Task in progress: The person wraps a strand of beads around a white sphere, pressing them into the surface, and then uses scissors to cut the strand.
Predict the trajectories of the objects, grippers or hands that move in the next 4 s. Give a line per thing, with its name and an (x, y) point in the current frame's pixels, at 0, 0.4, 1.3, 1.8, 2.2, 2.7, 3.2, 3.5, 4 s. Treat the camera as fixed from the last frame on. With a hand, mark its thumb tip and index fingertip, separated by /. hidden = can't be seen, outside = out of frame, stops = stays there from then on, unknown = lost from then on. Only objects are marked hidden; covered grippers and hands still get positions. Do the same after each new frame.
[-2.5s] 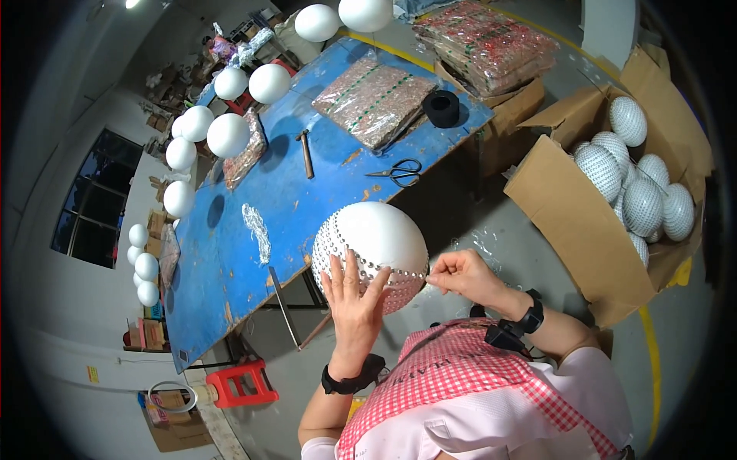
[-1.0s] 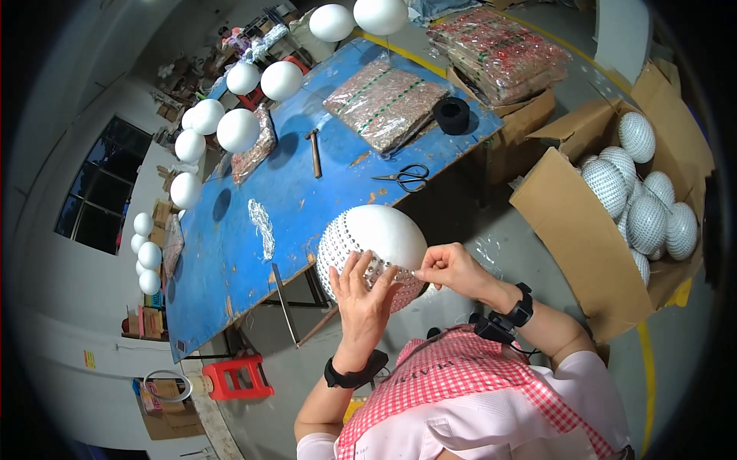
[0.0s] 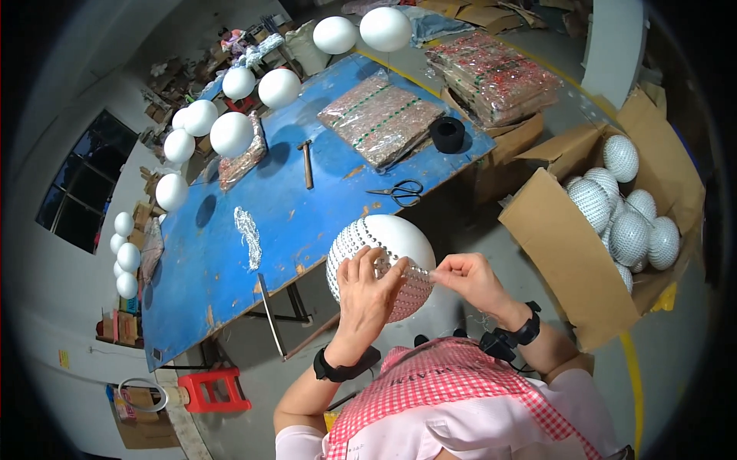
silver bead strand: (426, 273) (423, 270) (428, 280) (423, 276) (423, 278) (424, 281) (428, 288) (426, 287) (432, 286)
left hand: (396, 282)/(405, 260) (381, 267)/(392, 247) (400, 277)/(405, 259) (401, 284)/(414, 260) (387, 281)/(408, 264) (403, 291)/(417, 263) (401, 293)/(419, 273) (397, 294)/(416, 274) (408, 297)/(421, 274)
right hand: (433, 278)/(434, 280) (428, 269)/(433, 279) (434, 281)/(437, 290) (428, 276)/(433, 287) (429, 279)/(435, 290) (429, 283)/(434, 295) (433, 290)/(434, 304) (431, 289)/(433, 304) (438, 289)/(441, 307)

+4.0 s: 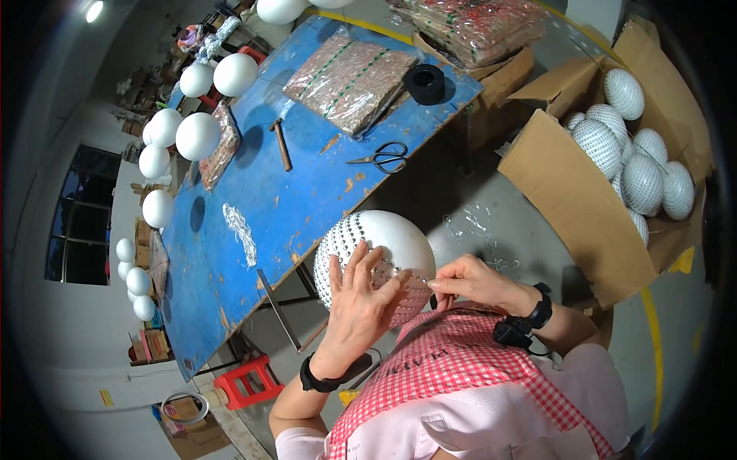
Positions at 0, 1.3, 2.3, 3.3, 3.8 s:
white foam sphere partly covered in beads: (375, 269) (376, 277) (391, 280) (383, 309) (378, 304)
silver bead strand: (425, 282) (427, 300) (408, 281) (409, 289) (388, 286)
left hand: (399, 299)/(408, 273) (403, 315)/(416, 290) (398, 314)/(413, 281) (386, 320)/(399, 300) (372, 306)/(386, 287)
right hand: (431, 286)/(438, 304) (433, 300)/(443, 315) (411, 290)/(419, 296) (406, 292)/(413, 305) (395, 290)/(408, 301)

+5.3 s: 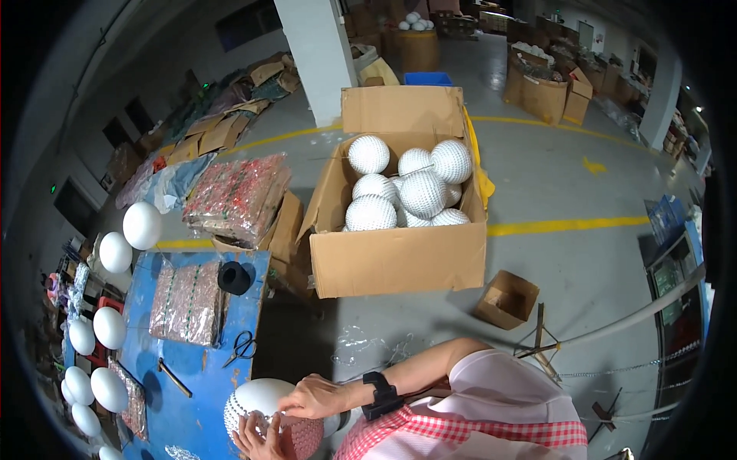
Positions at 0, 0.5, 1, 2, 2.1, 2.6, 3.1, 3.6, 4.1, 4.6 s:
white foam sphere partly covered in beads: (273, 421) (273, 419) (273, 416) hidden hidden (264, 403) (271, 428) (263, 420) stops
silver bead strand: (276, 412) (278, 416) (272, 413) hidden hidden hidden (283, 408) (292, 404) (287, 416) (298, 418)
left hand: (286, 428)/(276, 412) (282, 430)/(273, 414) (278, 424)/(261, 406) (284, 424)/(268, 404) (283, 421)/(266, 403) (274, 430)/(255, 415) (278, 437)/(266, 425) (286, 426)/(270, 412) (290, 423)/(271, 411) (289, 426)/(274, 416)
right hand: (289, 412)/(285, 408) (296, 415)/(281, 414) (294, 411)/(278, 412) (294, 420)/(283, 415) (294, 422)/(282, 417) (293, 424)/(277, 424) (293, 404)/(292, 402) (297, 404)/(303, 405) (291, 416)/(301, 421) (302, 418)/(314, 421)

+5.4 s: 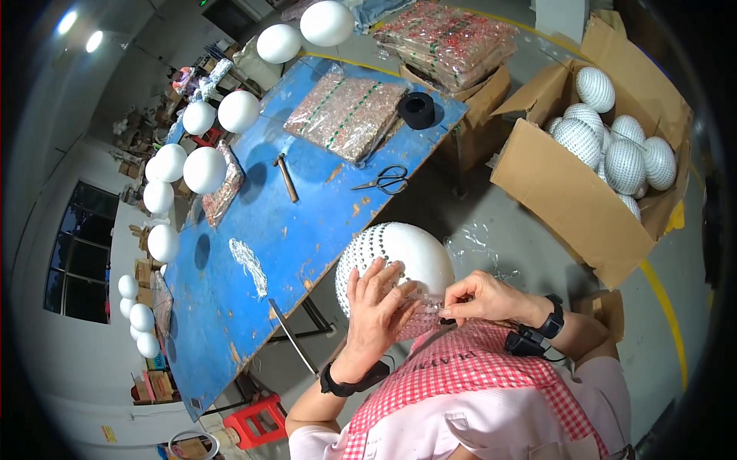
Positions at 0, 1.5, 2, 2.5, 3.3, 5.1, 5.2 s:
silver bead strand: (438, 310) (431, 291) (430, 291) (422, 292) (431, 290) (409, 279) (412, 278)
left hand: (416, 304)/(411, 281) (423, 310)/(421, 288) (419, 308)/(421, 287) (415, 306)/(420, 287) (425, 312)/(425, 277) (398, 298)/(400, 275) (402, 299)/(398, 269)
right hand: (443, 317)/(451, 322) (435, 293)/(444, 307) (434, 296)/(446, 305) (436, 302)/(436, 295) (434, 292)/(444, 299) (437, 293)/(416, 282) (437, 291)/(417, 279)

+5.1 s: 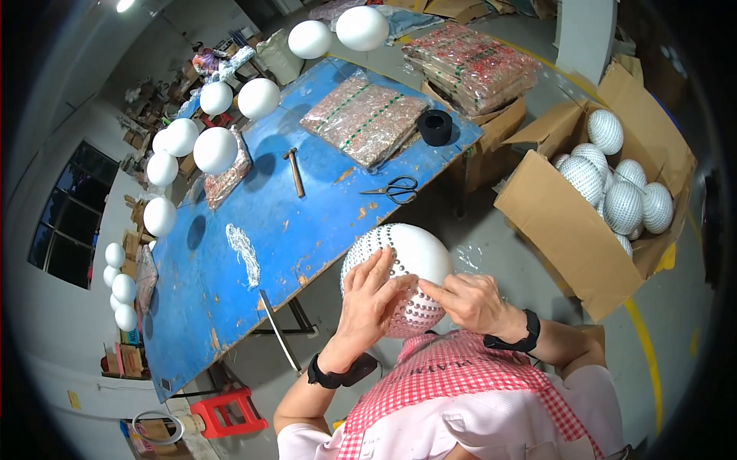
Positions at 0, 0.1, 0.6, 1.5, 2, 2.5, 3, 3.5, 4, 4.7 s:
white foam sphere partly covered in beads: (396, 279) (396, 279) (391, 277) (383, 274) (378, 273) (380, 271) (387, 271) (388, 271) stops
silver bead strand: (419, 282) (422, 281) (420, 278) (413, 263) (412, 264) (403, 256) (409, 253) (411, 249) (412, 244) (418, 246)
left hand: (405, 299)/(411, 276) (409, 300)/(410, 271) (395, 293)/(399, 267) (382, 274)/(375, 249) (390, 272)/(392, 245) (402, 281)/(388, 241) (409, 278)/(394, 242) (411, 271)/(390, 239) (408, 263)/(391, 244) (420, 275)/(402, 246)
right hand: (443, 298)/(426, 284) (443, 296)/(427, 282) (440, 293)/(426, 278) (434, 279)/(417, 263) (430, 280)/(413, 263) (428, 270)/(408, 256) (434, 266)/(414, 255) (434, 260)/(416, 249) (431, 255)/(415, 245) (435, 258)/(423, 248)

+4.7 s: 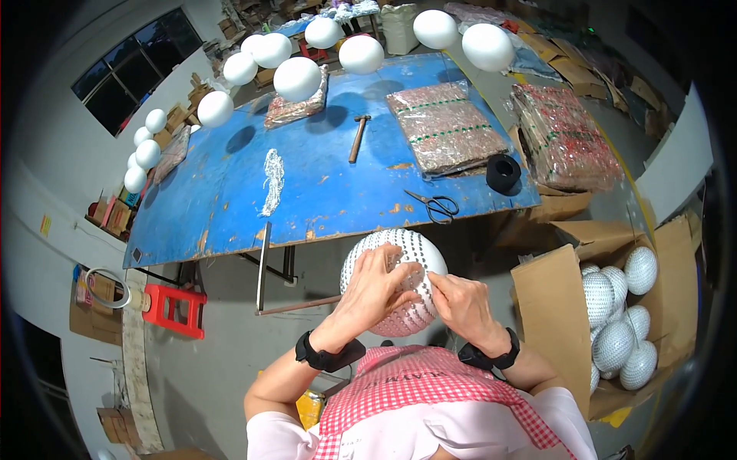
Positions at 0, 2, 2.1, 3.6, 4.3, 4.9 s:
silver bead strand: (428, 273) (432, 290) (432, 290) (430, 297) (425, 303) (423, 311)
left hand: (414, 298)/(415, 265) (406, 309)/(410, 267) (403, 306)/(407, 268) (410, 323)/(408, 282) (401, 325)/(402, 282) (408, 325)/(422, 293)
right hand: (435, 291)/(431, 277) (443, 309)/(435, 293) (443, 309)/(435, 293) (437, 315)/(432, 299) (434, 325)/(429, 306) (429, 327)/(430, 316)

